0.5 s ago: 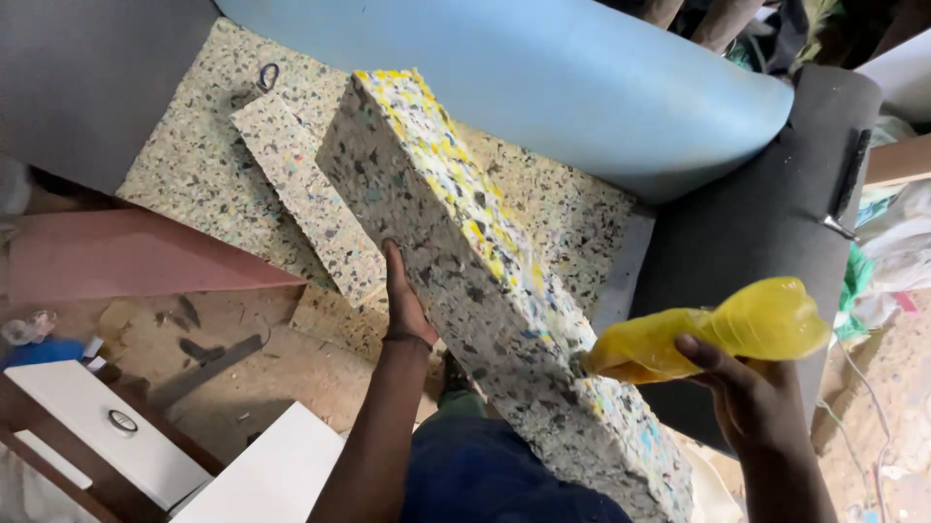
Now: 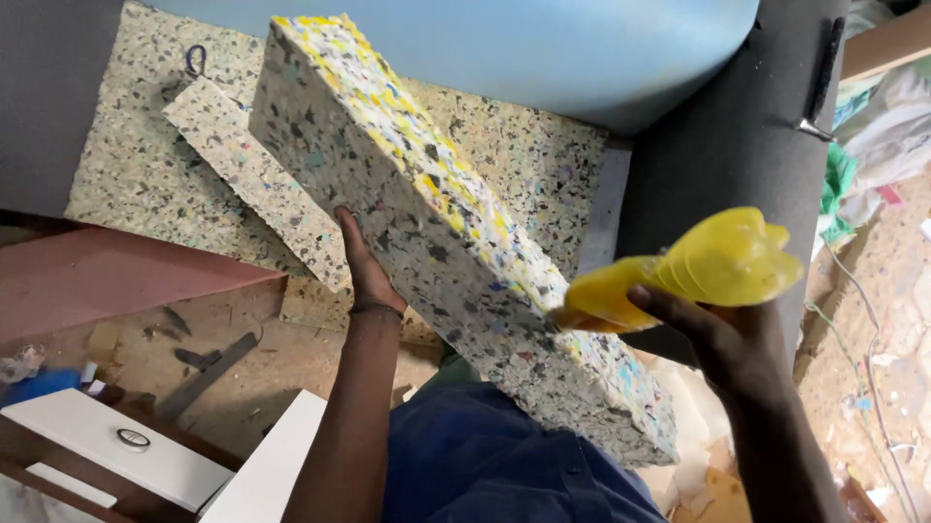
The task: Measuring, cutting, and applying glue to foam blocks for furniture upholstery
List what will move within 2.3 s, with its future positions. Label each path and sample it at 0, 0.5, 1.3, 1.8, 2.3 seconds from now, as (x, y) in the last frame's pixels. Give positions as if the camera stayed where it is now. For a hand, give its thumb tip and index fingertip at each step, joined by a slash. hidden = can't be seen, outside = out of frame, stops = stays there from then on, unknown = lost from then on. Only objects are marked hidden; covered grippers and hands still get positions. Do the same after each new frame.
large speckled foam block: (458, 254) (441, 230) (440, 248) (497, 241) (495, 244)
yellow plastic glue bottle: (681, 276) (660, 256) (728, 291) (655, 341) (748, 299)
left hand: (342, 216)/(343, 217) (346, 211)/(340, 206) (323, 207)/(320, 200) (430, 221)/(453, 224) (430, 217)/(461, 203)
right hand: (639, 292)/(673, 256) (612, 275)/(647, 240) (709, 285)/(711, 271) (671, 315)/(641, 305) (688, 302)/(749, 271)

